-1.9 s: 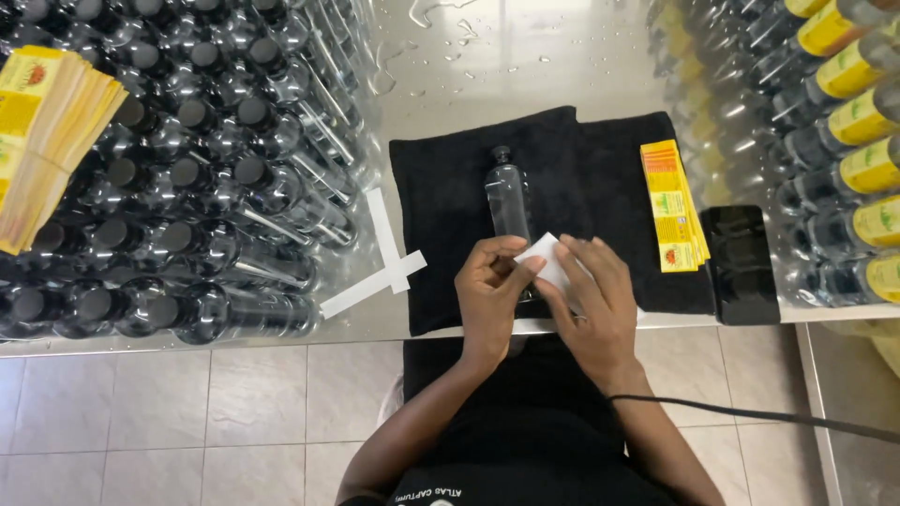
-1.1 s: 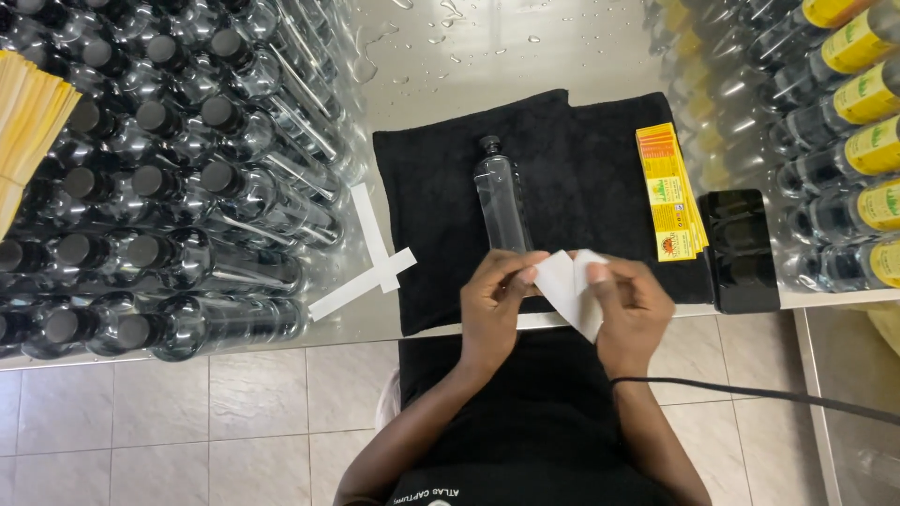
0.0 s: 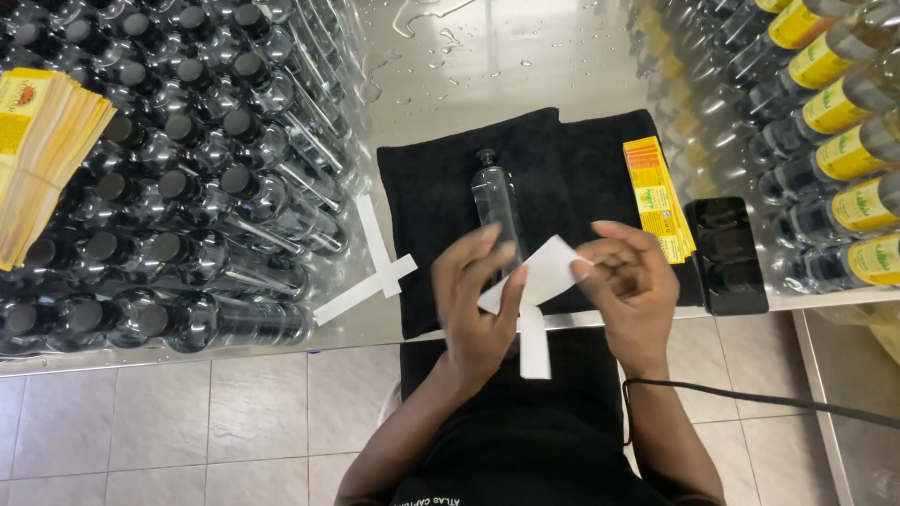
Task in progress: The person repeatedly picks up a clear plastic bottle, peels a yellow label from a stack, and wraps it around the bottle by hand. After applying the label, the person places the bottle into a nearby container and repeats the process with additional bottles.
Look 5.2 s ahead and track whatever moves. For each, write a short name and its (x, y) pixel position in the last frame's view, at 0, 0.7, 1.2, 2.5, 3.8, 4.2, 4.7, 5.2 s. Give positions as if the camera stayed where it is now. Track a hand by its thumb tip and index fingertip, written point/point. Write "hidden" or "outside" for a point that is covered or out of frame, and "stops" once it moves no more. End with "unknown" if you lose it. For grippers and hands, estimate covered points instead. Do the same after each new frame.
clear plastic bottle with black cap: (496, 219) (496, 219) (496, 219) (496, 219) (496, 219) (503, 219) (521, 214) (526, 216)
yellow bottle label: (534, 275) (559, 280) (541, 247) (473, 266) (447, 271) (425, 238) (502, 221) (515, 220)
white label backing strips: (534, 342) (429, 294) (380, 271) (377, 265) (364, 252) stops
left hand: (521, 267)/(509, 248) (511, 312)/(537, 284) (310, 283)/(323, 280) (319, 242)/(343, 236) (413, 255)/(394, 239) (379, 243)/(367, 229) (465, 220)/(460, 213) (474, 221)/(466, 220)
right hand: (573, 266)/(598, 230) (536, 315)/(562, 295) (608, 242)/(608, 239) (530, 259)/(521, 247) (517, 298)/(512, 267) (491, 282)/(501, 240) (515, 270)/(542, 232) (528, 208)/(537, 230)

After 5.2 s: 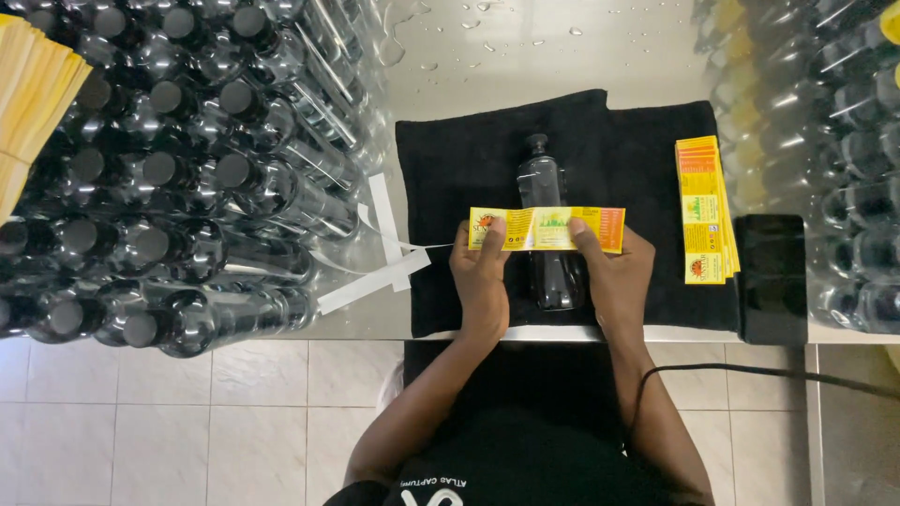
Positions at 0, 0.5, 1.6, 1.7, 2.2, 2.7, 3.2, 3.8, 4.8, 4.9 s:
clear plastic bottle with black cap: (547, 222) (547, 222) (547, 222) (547, 222) (547, 222) (547, 222) (561, 217) (574, 224) (576, 218) (571, 224)
yellow bottle label: (547, 229) (568, 217) (573, 212) (573, 211) (571, 211) (572, 210) (571, 208) (572, 252) (581, 246) (582, 256)
left hand: (501, 226)/(490, 218) (524, 215)/(515, 219) (531, 209)/(516, 225) (531, 209)/(515, 225) (530, 210)/(513, 226) (531, 211)/(512, 228) (544, 208)/(528, 220) (544, 235)/(523, 226) (532, 302)/(511, 249) (542, 305)/(524, 246)
right hand: (566, 221)/(572, 245) (586, 206)/(595, 222) (595, 202)/(599, 210) (595, 201)/(598, 208) (593, 201)/(600, 206) (589, 199)/(597, 207) (586, 205)/(592, 218) (602, 238)/(605, 239) (531, 286)/(569, 261) (534, 283)/(575, 259)

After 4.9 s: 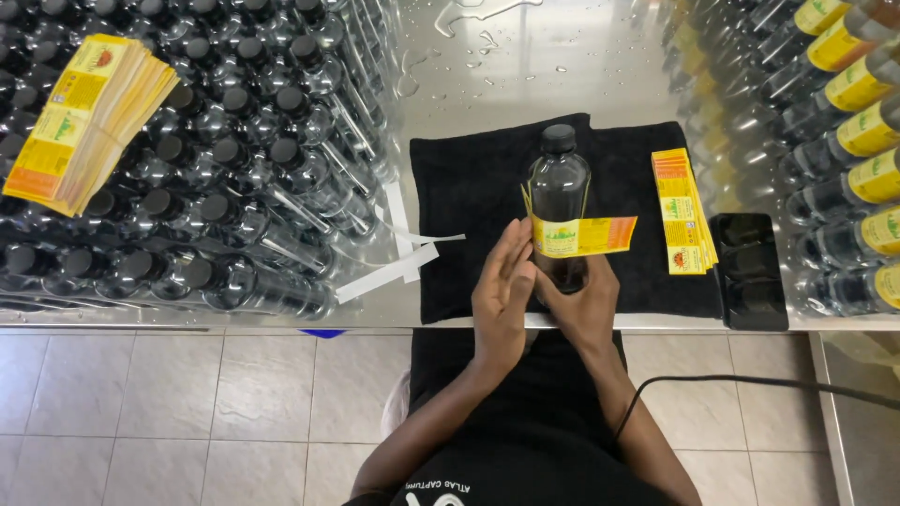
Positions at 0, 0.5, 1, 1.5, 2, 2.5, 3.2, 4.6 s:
clear plastic bottle with black cap: (558, 211) (509, 251) (502, 256) (518, 234) (508, 244) (512, 243) (517, 244) (644, 137)
yellow bottle label: (568, 236) (526, 276) (529, 277) (537, 249) (526, 262) (526, 261) (529, 256) (626, 160)
left hand: (533, 268)/(517, 223) (462, 246)/(474, 213) (432, 232)/(507, 212) (532, 266)/(506, 217) (513, 247)/(519, 216) (547, 261)/(526, 215) (561, 273)/(522, 211) (638, 262)/(574, 155)
right hand: (529, 270)/(565, 248) (524, 279)/(557, 245) (507, 300)/(539, 259) (522, 305)/(548, 249) (515, 312)/(557, 264) (529, 300)/(568, 255) (549, 282)/(573, 259) (591, 192)/(641, 155)

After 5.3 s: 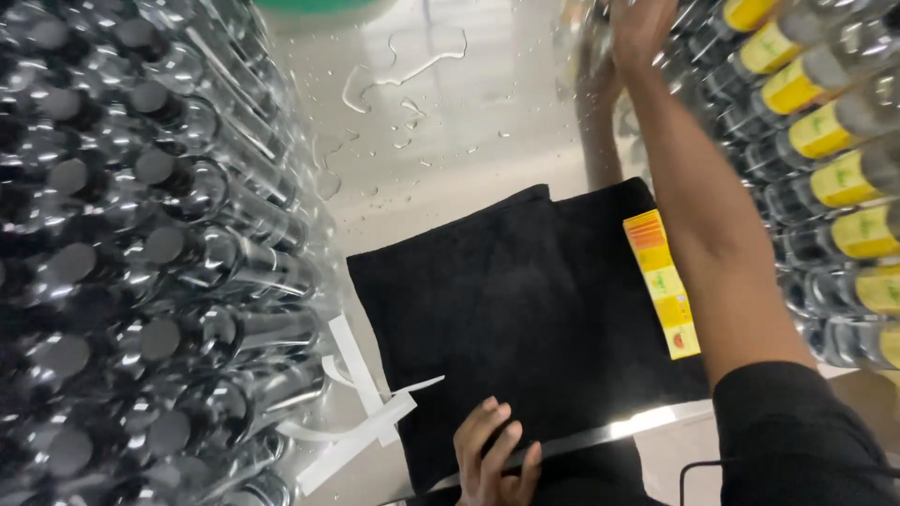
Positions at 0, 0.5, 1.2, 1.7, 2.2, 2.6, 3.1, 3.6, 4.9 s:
white label backing strips: (368, 392) (368, 392) (368, 392) (368, 392) (368, 392) (343, 393) (328, 444) (335, 450) (335, 450)
clear plastic bottle with black cap: hidden hidden hidden (252, 415) (511, 354) (527, 370) stops
yellow bottle label: hidden hidden hidden hidden hidden (690, 347) (686, 317) (756, 425) (631, 499)
left hand: (537, 444)/(518, 427) (522, 433)/(508, 418) (532, 491)/(530, 487) outside outside (390, 462)/(397, 425) (388, 499)/(413, 475) outside/(574, 497) (603, 469)/(595, 442)

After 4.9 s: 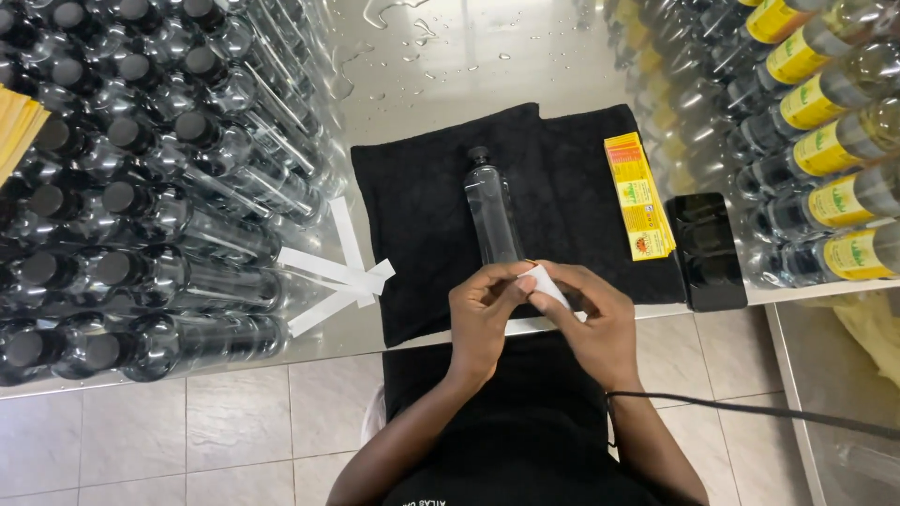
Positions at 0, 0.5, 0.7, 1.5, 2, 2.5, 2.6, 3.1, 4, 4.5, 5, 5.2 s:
clear plastic bottle with black cap: (492, 218) (492, 218) (492, 218) (492, 218) (492, 218) (492, 218) (492, 218) (492, 218) (492, 218) (523, 218) (522, 213) (508, 219)
yellow bottle label: (548, 288) (561, 284) (501, 266) (512, 286) (528, 261) (531, 261) (556, 249) (498, 244) (438, 311) (384, 282) (441, 264) (461, 233)
white label backing paper: hidden hidden hidden (506, 330) (458, 285) (420, 249) (386, 241) (357, 245) (363, 251) stops
left hand: (533, 275)/(532, 262) (513, 277)/(516, 257) (455, 251)/(454, 226) (507, 287)/(492, 255) (532, 339)/(524, 289) (361, 252)/(374, 242) (311, 240)/(326, 231) (367, 242)/(345, 219) (405, 293)/(409, 272) (362, 283)/(346, 265) (409, 266)/(405, 250) (433, 248)/(429, 235)
right hand: (531, 295)/(543, 267) (608, 273)/(609, 272) (579, 317)/(576, 320) (570, 269)/(561, 263) (546, 312)/(538, 304) (600, 271)/(594, 269) (639, 258)/(638, 246) (568, 273)/(549, 267) (511, 343)/(495, 312) (523, 274)/(548, 236) (512, 269)/(553, 215) (493, 272)/(524, 227)

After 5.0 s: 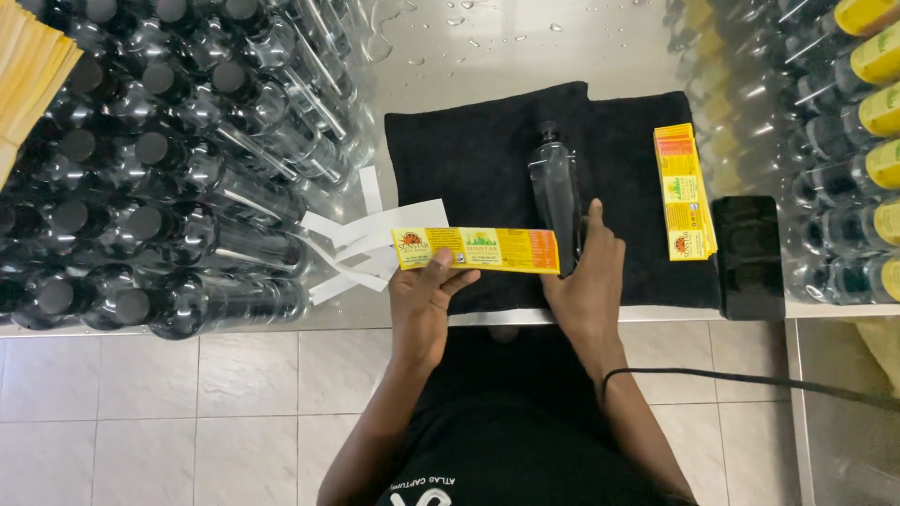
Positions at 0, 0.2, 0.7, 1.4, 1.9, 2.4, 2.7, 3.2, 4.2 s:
clear plastic bottle with black cap: (558, 201) (542, 206) (533, 213) stops
yellow bottle label: (475, 249) (499, 218) (537, 224) (543, 213) (546, 207) stops
left hand: (442, 247)/(436, 230) (468, 231)/(461, 216) (507, 224)/(504, 220) (515, 204)/(511, 212) (514, 200)/(510, 206) stops
right hand: (542, 259)/(593, 207) (523, 261)/(561, 217) (571, 233)/(570, 228) (573, 206)/(575, 209) (575, 197)/(580, 201) (575, 195)/(580, 199) (576, 193)/(579, 196) stops

